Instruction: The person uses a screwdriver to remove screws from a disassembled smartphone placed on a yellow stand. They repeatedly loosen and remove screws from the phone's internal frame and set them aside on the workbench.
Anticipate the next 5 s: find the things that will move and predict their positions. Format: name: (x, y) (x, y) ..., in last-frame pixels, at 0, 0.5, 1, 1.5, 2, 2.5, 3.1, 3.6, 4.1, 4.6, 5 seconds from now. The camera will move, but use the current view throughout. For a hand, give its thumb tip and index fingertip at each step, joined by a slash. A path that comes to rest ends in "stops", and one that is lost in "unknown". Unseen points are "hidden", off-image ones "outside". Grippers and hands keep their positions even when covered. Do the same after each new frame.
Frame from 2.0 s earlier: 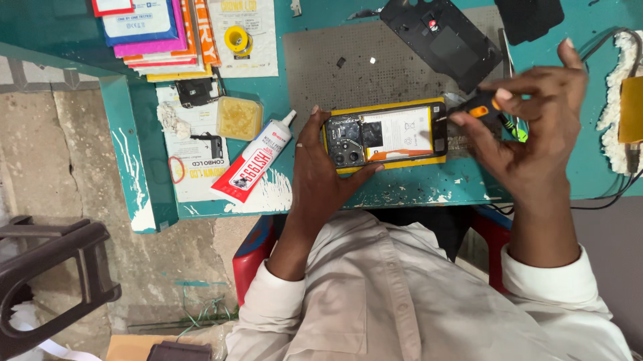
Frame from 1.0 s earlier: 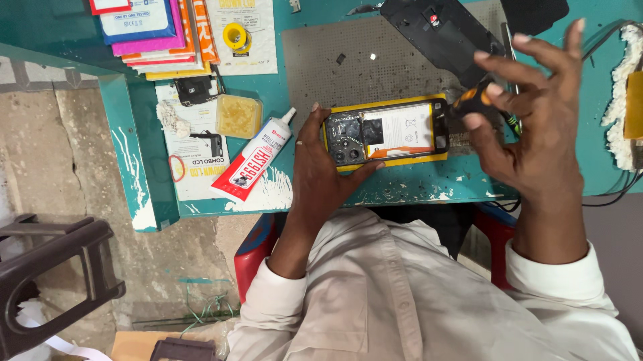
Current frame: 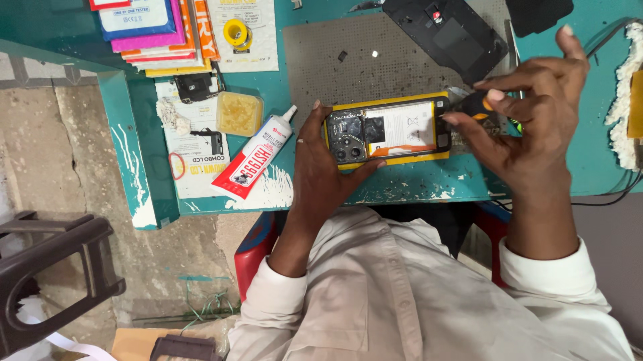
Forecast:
black and orange screwdriver: (474, 106) (477, 100) (548, 129) (526, 151) (523, 149) (525, 148) (512, 140) (504, 181) (477, 198) (476, 200) (471, 209)
left hand: (381, 162)/(316, 105) (381, 162)/(316, 106) (391, 157)/(357, 105) (451, 25)/(453, 14) (443, 22)/(450, 19) outside (347, 197)/(326, 182) (385, 209)/(370, 190) (401, 221)/(387, 194) (405, 222)/(393, 195) (411, 222)/(397, 189)
right hand: (452, 115)/(491, 94) (458, 106)/(500, 88) (542, 131)/(610, 140) (533, 155)/(588, 164) (531, 154)/(585, 159) (534, 152)/(584, 159) (505, 143)/(558, 133) (488, 179)/(581, 179) (449, 205)/(535, 189) (448, 207)/(531, 185) (438, 220)/(514, 194)

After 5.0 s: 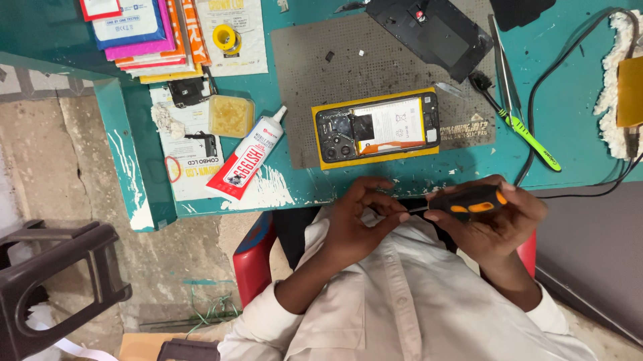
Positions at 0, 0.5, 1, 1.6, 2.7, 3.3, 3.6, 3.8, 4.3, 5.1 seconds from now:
black and orange screwdriver: (461, 202) (486, 155) (474, 124) (469, 122) (466, 117) (479, 114) (480, 115) (462, 122) (469, 111) (472, 114)
left hand: (404, 217)/(390, 185) (424, 160)/(419, 123) (413, 148)/(427, 100) (414, 150)/(422, 102) (414, 147)/(413, 103) (373, 161)/(330, 118) (366, 160)/(308, 119) stops
right hand: (430, 214)/(501, 185) (461, 161)/(527, 153) (454, 131)/(510, 119) (453, 132)/(501, 114) (455, 129)/(497, 102) (465, 121)/(513, 107) (466, 122)/(512, 104) (453, 129)/(497, 109) (450, 129)/(500, 103) (458, 125)/(507, 102)

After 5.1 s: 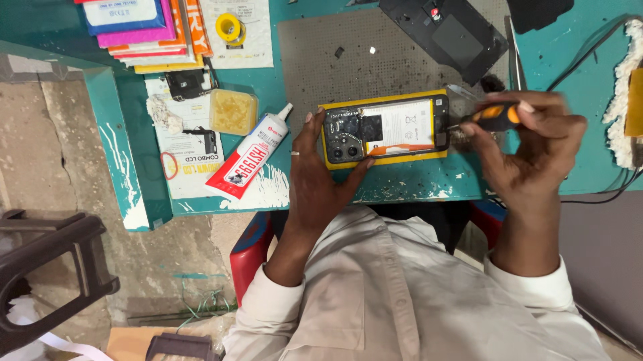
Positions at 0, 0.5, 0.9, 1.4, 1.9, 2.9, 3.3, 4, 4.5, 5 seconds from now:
black and orange screwdriver: (486, 119) (484, 112) (481, 119) (477, 116) (477, 120) (479, 118) (476, 117) (506, 130) (523, 145) (517, 145)
left hand: (370, 162)/(312, 119) (369, 162)/(312, 118) (369, 162)/(313, 118) (369, 161)/(312, 116) (370, 162)/(311, 117) (369, 161)/(313, 116) (369, 157)/(313, 116) (373, 155)/(339, 117) (449, 36)/(449, 26) (446, 35)/(446, 25)
right hand: (469, 130)/(525, 110) (458, 128)/(520, 110) (458, 129)/(517, 107) (460, 129)/(505, 109) (458, 131)/(510, 106) (458, 127)/(504, 108) (455, 125)/(496, 108) (495, 129)/(554, 132) (535, 147)/(585, 154) (525, 144)/(571, 153)

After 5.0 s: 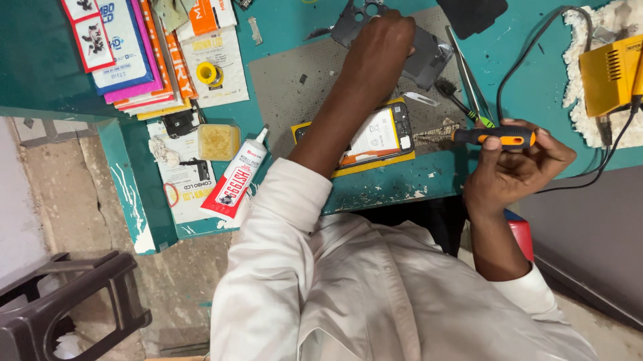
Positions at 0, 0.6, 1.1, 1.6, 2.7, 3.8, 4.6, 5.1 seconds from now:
black and orange screwdriver: (484, 137) (492, 138) (489, 115) (455, 177) (453, 175) (461, 140) (435, 147) (433, 148)
left hand: (407, 48)/(405, 39) (334, 132)/(308, 113) (360, 210)/(333, 180) (380, 210)/(359, 179) (385, 210)/(367, 179) (396, 175)/(367, 146) (401, 166)/(401, 123) (402, 166)/(397, 123)
right hand: (491, 136)/(537, 139) (499, 141)/(552, 139) (472, 126)/(529, 109) (441, 185)/(508, 161) (438, 186)/(500, 158) (448, 156)/(517, 125) (433, 154)/(459, 141) (428, 156)/(447, 139)

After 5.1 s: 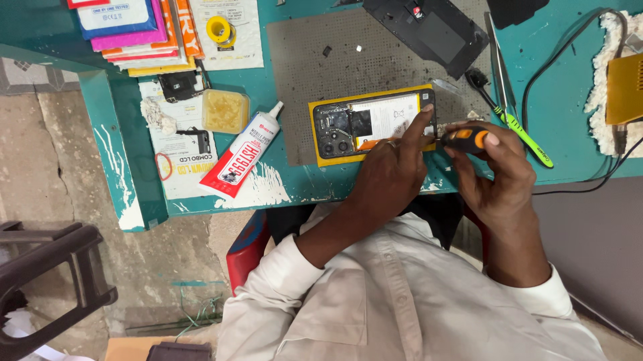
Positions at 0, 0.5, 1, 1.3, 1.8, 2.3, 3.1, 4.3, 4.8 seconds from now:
black and orange screwdriver: (462, 140) (466, 134) (465, 136) (460, 134) (462, 130) (454, 132) (463, 124) (459, 128) (461, 130)
left hand: (417, 157)/(423, 111) (400, 160)/(380, 116) (371, 149)/(318, 105) stops
right hand: (450, 148)/(486, 133) (459, 150)/(500, 134) (458, 148)/(497, 131) (452, 148)/(485, 129) (447, 144)/(489, 121) (437, 141)/(481, 127) (445, 137)/(484, 123) (446, 138)/(486, 120) (450, 141)/(484, 128)

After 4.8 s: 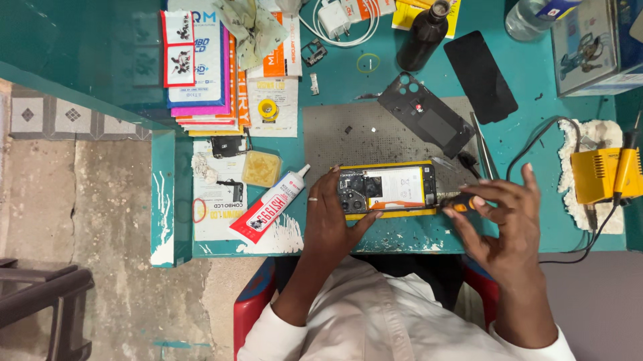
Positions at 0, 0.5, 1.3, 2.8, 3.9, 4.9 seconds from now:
black and orange screwdriver: (457, 204) (459, 205) (462, 205) (456, 206) (518, 220) (476, 227)
left hand: (379, 213)/(337, 170) (379, 213)/(337, 171) (379, 214)/(337, 173) (380, 214)/(338, 173) (415, 152)/(417, 152) (364, 237)/(346, 214)
right hand: (448, 212)/(476, 203) (453, 210)/(480, 205) (457, 209)/(486, 202) (449, 212)/(477, 204) (532, 221)/(569, 228) (495, 235)/(525, 229)

